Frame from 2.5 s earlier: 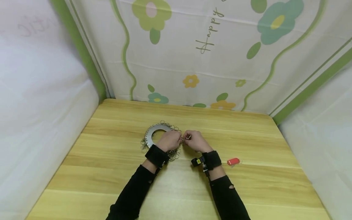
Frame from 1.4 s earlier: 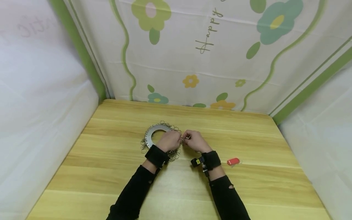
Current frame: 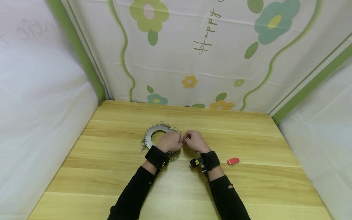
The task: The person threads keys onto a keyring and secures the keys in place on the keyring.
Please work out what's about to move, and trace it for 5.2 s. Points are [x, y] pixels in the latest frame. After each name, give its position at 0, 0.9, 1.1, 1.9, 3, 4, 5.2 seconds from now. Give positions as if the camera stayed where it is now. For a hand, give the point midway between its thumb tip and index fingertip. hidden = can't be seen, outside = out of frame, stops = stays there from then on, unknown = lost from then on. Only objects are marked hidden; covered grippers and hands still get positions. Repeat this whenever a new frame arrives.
right hand: [183, 140] [183, 141] [183, 140] [184, 140] [185, 143] [189, 147] [205, 152]

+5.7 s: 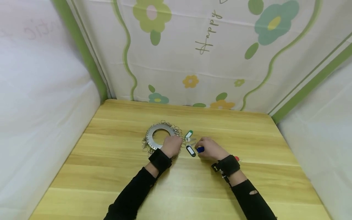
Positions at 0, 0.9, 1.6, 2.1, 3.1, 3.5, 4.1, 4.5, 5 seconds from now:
key with blue tag: [200, 150] [201, 146] [194, 140] [188, 141] [184, 147] stops
left hand: [177, 149] [183, 144] [182, 142] [182, 139] [180, 139] [177, 140] stops
right hand: [197, 153] [198, 143] [190, 134] [183, 137] [181, 142] stops

